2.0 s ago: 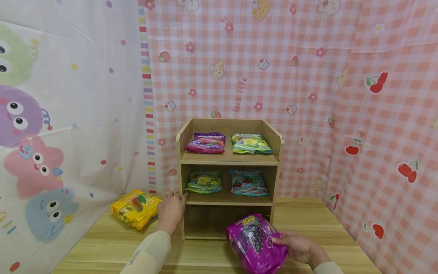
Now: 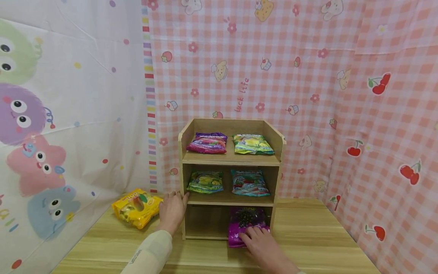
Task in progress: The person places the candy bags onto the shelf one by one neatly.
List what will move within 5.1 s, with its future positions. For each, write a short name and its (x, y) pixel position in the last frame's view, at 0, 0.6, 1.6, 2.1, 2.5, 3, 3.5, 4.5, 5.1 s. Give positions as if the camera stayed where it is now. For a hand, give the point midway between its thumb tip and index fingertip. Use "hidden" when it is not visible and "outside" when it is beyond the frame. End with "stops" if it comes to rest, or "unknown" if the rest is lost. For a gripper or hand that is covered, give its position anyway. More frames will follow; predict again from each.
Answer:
right hand: (241, 237) (245, 234) (238, 242) (237, 240) (237, 237) (237, 235) (236, 236) (246, 205) (269, 185)

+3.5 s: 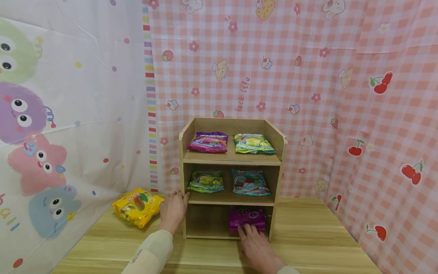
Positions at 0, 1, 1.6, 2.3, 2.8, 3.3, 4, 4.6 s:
left hand: (186, 193) (186, 192) (186, 192) (186, 192) (187, 191) (186, 191) (165, 203) (153, 222)
right hand: (237, 235) (247, 205) (270, 185) (271, 188) (272, 193) stops

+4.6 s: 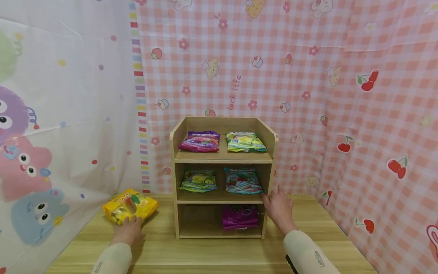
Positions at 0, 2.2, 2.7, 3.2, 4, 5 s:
yellow mango candy bag: (130, 207) hidden (140, 221) (142, 218) (143, 203) (155, 215)

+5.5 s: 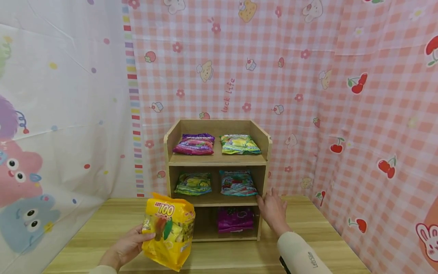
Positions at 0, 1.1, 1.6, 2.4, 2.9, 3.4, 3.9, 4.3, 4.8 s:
yellow mango candy bag: (168, 231) (185, 241) (195, 230) (196, 233) (196, 231) (196, 228) stops
left hand: (159, 225) (177, 231) (181, 227) (182, 224) (199, 243) (197, 239) (196, 230) (197, 231) (197, 234)

